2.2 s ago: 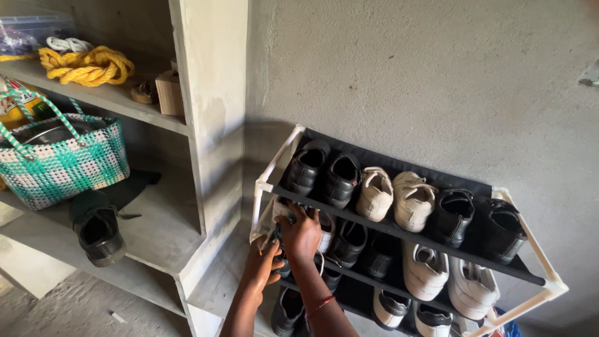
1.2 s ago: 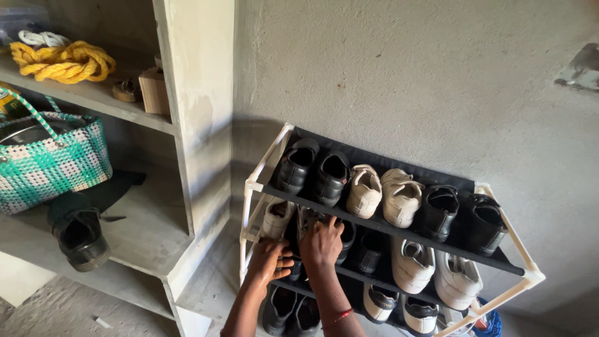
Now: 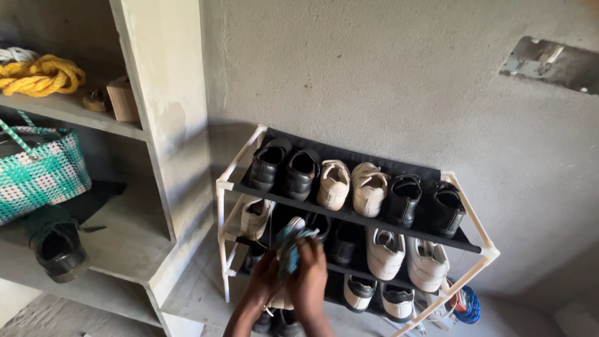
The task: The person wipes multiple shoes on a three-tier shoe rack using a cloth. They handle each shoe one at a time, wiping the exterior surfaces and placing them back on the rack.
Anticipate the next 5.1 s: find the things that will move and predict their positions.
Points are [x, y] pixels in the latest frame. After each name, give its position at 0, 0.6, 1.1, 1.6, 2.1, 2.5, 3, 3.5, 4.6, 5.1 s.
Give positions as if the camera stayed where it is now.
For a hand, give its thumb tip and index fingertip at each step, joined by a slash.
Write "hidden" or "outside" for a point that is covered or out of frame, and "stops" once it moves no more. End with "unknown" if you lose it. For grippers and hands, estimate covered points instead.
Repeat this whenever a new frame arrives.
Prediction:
blue checked cloth: [292, 247] [308, 234] [304, 228] [288, 290] [278, 279] [281, 238] [278, 228] [307, 234] [323, 237] [326, 242]
small white lace-up shoe: [284, 262] [284, 264] [279, 268] [273, 243] [273, 244] [288, 224] [279, 219] [282, 226] stops
black lace-up shoe: [318, 227] [318, 227] [318, 227] [318, 227] [318, 227] [318, 227] [318, 227] [309, 245] [305, 287] [299, 289]
left hand: [277, 258]/[284, 245] [278, 255]/[288, 262] [274, 255]/[287, 264] [251, 242]/[267, 242] [258, 234]/[274, 245] [258, 243]/[262, 241] [265, 245]/[261, 242] [286, 250]/[298, 259] [304, 258]/[306, 249] [297, 256]/[307, 258]
right hand: [293, 254]/[298, 235] [308, 238]/[315, 223] [305, 246]/[303, 222] [286, 292]/[298, 269] [277, 294]/[289, 259] [284, 252]/[290, 220] [281, 240]/[287, 213] [310, 244]/[319, 222] [317, 252]/[329, 237] [316, 261]/[322, 242]

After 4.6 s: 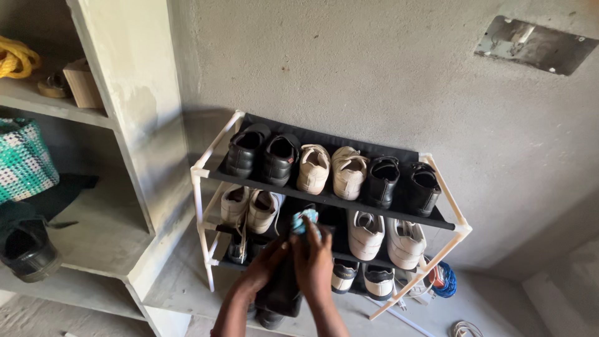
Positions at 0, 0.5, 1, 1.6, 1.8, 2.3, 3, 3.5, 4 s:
blue checked cloth: [303, 222] [306, 226] [302, 224] [330, 256] [300, 216] [300, 218] [311, 214] [310, 210] [293, 261]
black lace-up shoe: [286, 271] [281, 274] [285, 267] [282, 253] [289, 262] [284, 266] [284, 262] [285, 255] [282, 232]
left hand: [286, 244]/[288, 235] [279, 242]/[289, 244] [284, 241]/[285, 229] [274, 232]/[285, 240] [282, 239]/[289, 237] [285, 240]/[294, 244] [275, 240]/[290, 247] [269, 231]/[290, 238] [260, 223]/[280, 219]
right hand: [298, 237]/[310, 222] [297, 246]/[302, 226] [303, 234]/[312, 215] [292, 265]/[281, 258] [308, 228]/[300, 212] [314, 240]/[304, 221] [310, 224]/[308, 207] [315, 226]/[313, 210] [284, 274]/[296, 255]

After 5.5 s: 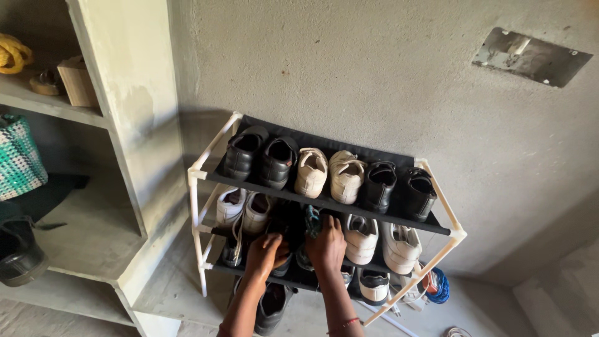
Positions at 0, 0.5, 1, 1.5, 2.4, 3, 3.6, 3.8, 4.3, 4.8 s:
blue checked cloth: [313, 221] [321, 287] [305, 235] [309, 231] [316, 226] [317, 266] [342, 237] [338, 226] [368, 239] [384, 241]
black lace-up shoe: [314, 234] [309, 240] [305, 244] [305, 245] [295, 266] [296, 247] [317, 237] [316, 230] [322, 231] [322, 231]
left hand: [278, 236]/[283, 236] [287, 235]/[304, 241] [293, 253]/[299, 243] [291, 253]/[297, 250] [294, 252]/[297, 244] [272, 241]/[289, 240] [300, 241]/[295, 232] [300, 252]/[291, 233] [306, 255]/[300, 235] [320, 266]/[328, 265]
right hand: [308, 231]/[322, 216] [307, 296]/[319, 257] [286, 260]/[288, 237] [302, 259]/[303, 242] [316, 248]/[310, 231] [302, 280]/[313, 263] [320, 252]/[330, 239] [318, 236]/[327, 223] [346, 248]/[360, 233] [356, 249]/[381, 235]

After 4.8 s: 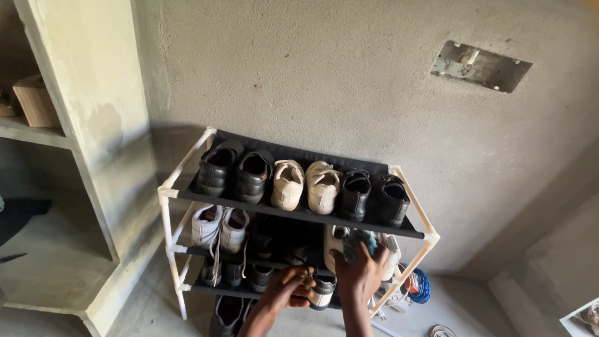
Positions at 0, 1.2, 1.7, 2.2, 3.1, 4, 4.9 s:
blue checked cloth: [360, 243] [356, 238] [343, 235] [322, 302] [360, 240] [396, 249] [428, 306]
large white sneaker: [337, 248] [316, 287] [315, 287] [302, 272] [347, 241] [355, 236] [355, 236]
large white sneaker: [389, 253] [389, 253] [389, 253] [389, 253] [389, 253] [384, 248] [349, 279]
left hand: [301, 273]/[309, 272] [294, 261]/[313, 275] [292, 264]/[299, 268] [274, 255]/[295, 259] [285, 242]/[301, 241] [288, 245]/[305, 247] [331, 269]/[350, 272]
right hand: [334, 253]/[357, 237] [346, 246]/[351, 231] [339, 254]/[333, 234] [317, 310]/[323, 296] [335, 259]/[348, 243] [377, 259]/[395, 245] [420, 310]/[430, 290]

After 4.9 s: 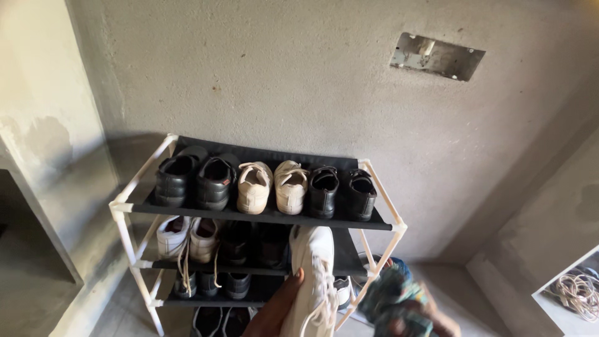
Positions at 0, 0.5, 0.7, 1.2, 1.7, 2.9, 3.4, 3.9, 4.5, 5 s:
blue checked cloth: [395, 300] [305, 259] [328, 236] [322, 242] [305, 268] [292, 256] [285, 325] [306, 309] [426, 336] [392, 282]
large white sneaker: [312, 281] [280, 305] [297, 294] [288, 299] [276, 282] [272, 286] [279, 274] [277, 278] [357, 290] [362, 269]
left hand: [302, 270]/[322, 270] [280, 280]/[287, 270] [281, 282]/[287, 270] [279, 291]/[279, 269] [263, 279]/[267, 261] [265, 261]/[270, 249] [263, 257]/[269, 254] [252, 253]/[277, 250] [308, 269]/[305, 233] [315, 260]/[312, 239]
right hand: [388, 304]/[397, 283] [282, 282]/[284, 274] [320, 245]/[323, 236] [311, 253]/[309, 247] [306, 278]/[301, 265] [276, 279]/[273, 262] [266, 329]/[272, 327] [285, 332]/[297, 304] outside/[353, 321] [373, 305]/[383, 282]

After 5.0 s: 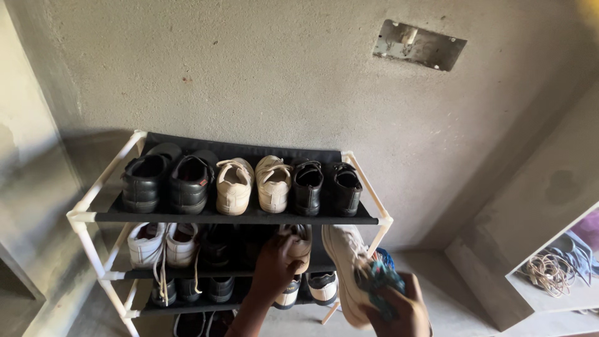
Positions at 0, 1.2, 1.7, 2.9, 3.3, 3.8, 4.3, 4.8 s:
blue checked cloth: [382, 281] [350, 241] [351, 243] [226, 303] outside [240, 288] [252, 293] [213, 319]
large white sneaker: [352, 271] [336, 246] [339, 245] [326, 253] stops
black leather shoe: [221, 289] [221, 289] [221, 289] [210, 307] [208, 320] [224, 328] outside [214, 300]
left hand: [302, 263]/[297, 241] [307, 265]/[297, 228] [296, 271]/[287, 244] [199, 318]/[201, 308] [191, 303]/[220, 306] [216, 321]/[219, 308] [218, 324]/[220, 316] [196, 320]/[205, 307]
right hand: [364, 307]/[373, 282] [332, 259]/[341, 234] [337, 262]/[345, 235] [218, 313]/[232, 292] outside/[234, 324] [231, 290]/[248, 275] [247, 300]/[257, 288] outside/[186, 327]

